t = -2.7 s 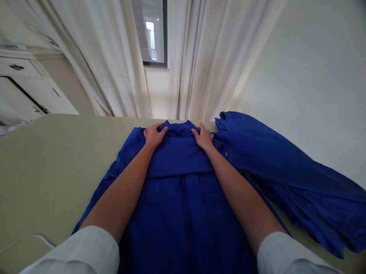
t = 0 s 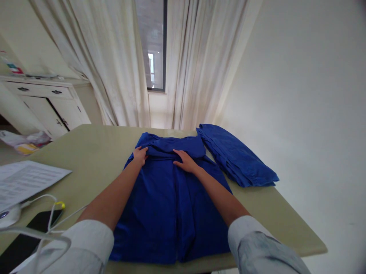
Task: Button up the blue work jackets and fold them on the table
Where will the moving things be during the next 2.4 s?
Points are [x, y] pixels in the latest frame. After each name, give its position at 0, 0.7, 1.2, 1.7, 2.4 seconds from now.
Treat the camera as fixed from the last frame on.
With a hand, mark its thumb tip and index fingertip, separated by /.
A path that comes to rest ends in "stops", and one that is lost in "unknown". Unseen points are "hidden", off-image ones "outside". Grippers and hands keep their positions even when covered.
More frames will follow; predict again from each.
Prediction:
blue work jacket: [172, 190] [172, 195] [173, 205] [172, 203] [170, 160]
right hand: [174, 162]/[173, 150] [198, 165]/[204, 156] [227, 231]/[225, 204] [260, 240]/[231, 227] [200, 157]/[206, 151]

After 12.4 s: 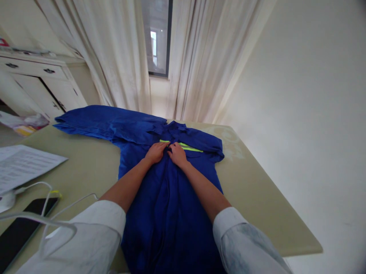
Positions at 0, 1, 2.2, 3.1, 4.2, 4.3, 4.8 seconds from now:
blue work jacket with reflective stripes: [170, 186] [173, 186] [172, 191] [172, 202] [172, 204] [173, 204] [171, 201]
left hand: [162, 150]/[170, 143] [172, 153]/[175, 147] [174, 192]/[178, 179] outside/[154, 259] outside outside [149, 271]/[154, 268]
right hand: [168, 151]/[169, 150] [166, 198]/[170, 198] [157, 272]/[157, 273] outside/[150, 267] outside outside outside

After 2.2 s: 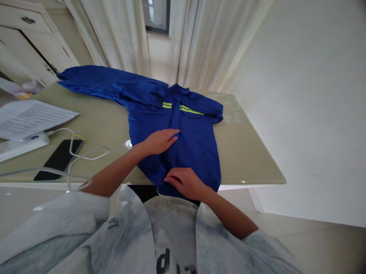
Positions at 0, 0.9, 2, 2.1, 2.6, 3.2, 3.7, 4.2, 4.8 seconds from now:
blue work jacket with reflective stripes: [174, 137] [175, 145] [175, 143] [176, 144] [174, 142] [175, 140] [175, 141] stops
left hand: [176, 139]/[180, 132] [154, 189]/[162, 177] [155, 186]/[164, 184] [156, 184]/[164, 182] [159, 180]/[163, 179] [162, 185]/[164, 178] [159, 182]/[162, 183] [156, 185]/[161, 183] [158, 188]/[160, 178]
right hand: [165, 179]/[165, 182] [158, 193]/[160, 182] [167, 187]/[164, 184] [165, 189]/[164, 186] [165, 185]/[161, 185] [168, 183]/[165, 182] [168, 185]/[164, 185] [167, 185]/[163, 182] [167, 190]/[166, 188]

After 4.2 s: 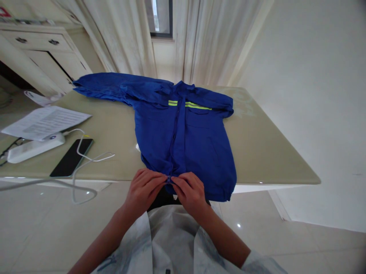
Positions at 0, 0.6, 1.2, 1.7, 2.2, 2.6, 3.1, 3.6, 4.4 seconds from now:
blue work jacket with reflective stripes: [181, 135] [181, 137] [184, 140] [182, 140] [181, 147] [180, 141] stops
left hand: [163, 182]/[168, 180] [165, 185]/[167, 175] [158, 161]/[157, 147] [131, 175]/[129, 166] [163, 124]/[163, 121] [152, 94]/[151, 94] [133, 79]/[125, 77] [174, 104]/[174, 105] unknown
right hand: [175, 182]/[170, 179] [175, 187]/[173, 185] [199, 160]/[202, 148] [189, 171]/[184, 156] [200, 111]/[201, 103] [214, 97]/[212, 100] [276, 107]/[279, 105] [275, 107]/[281, 105] [197, 103]/[191, 101]

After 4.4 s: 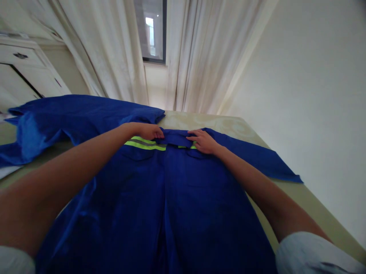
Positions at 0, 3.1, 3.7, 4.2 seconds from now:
blue work jacket with reflective stripes: [169, 194] hidden [166, 244] [163, 248]

